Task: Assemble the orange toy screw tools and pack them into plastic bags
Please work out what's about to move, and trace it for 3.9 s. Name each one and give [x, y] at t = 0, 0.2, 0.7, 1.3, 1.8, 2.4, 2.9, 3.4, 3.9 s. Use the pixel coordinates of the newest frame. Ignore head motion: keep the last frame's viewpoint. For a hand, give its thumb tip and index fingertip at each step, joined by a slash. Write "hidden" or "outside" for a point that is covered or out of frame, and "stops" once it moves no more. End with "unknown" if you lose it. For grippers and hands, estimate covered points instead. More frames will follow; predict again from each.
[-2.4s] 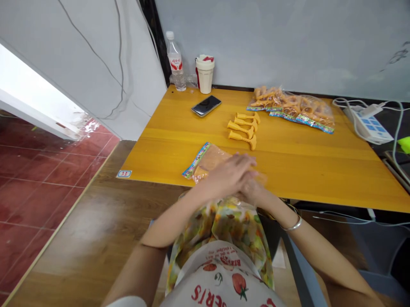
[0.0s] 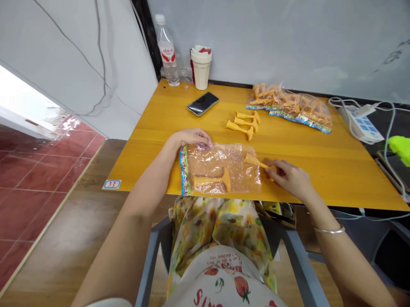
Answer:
orange toy hammer: [259, 164] [241, 162] [223, 161] [220, 163] [210, 162] [206, 169] [210, 167] stops
orange toy hammer: [240, 129] [240, 129] [240, 129] [240, 129] [240, 129] [240, 129] [240, 129] [263, 144] [246, 165]
right hand: [267, 169]/[267, 166] [250, 167]/[250, 163] [234, 163]/[235, 162] [229, 158]/[230, 164] [220, 161]/[219, 165] [218, 173]/[209, 167] [251, 138]/[249, 134] [267, 150]/[266, 145] [254, 172]/[251, 166]

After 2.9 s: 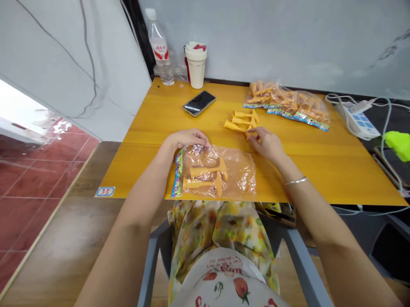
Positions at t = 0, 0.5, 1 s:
orange toy hammer: [238, 128] [262, 144] [246, 165]
right hand: [250, 138]/[248, 133] [267, 150]/[265, 144] [254, 173]/[251, 166]

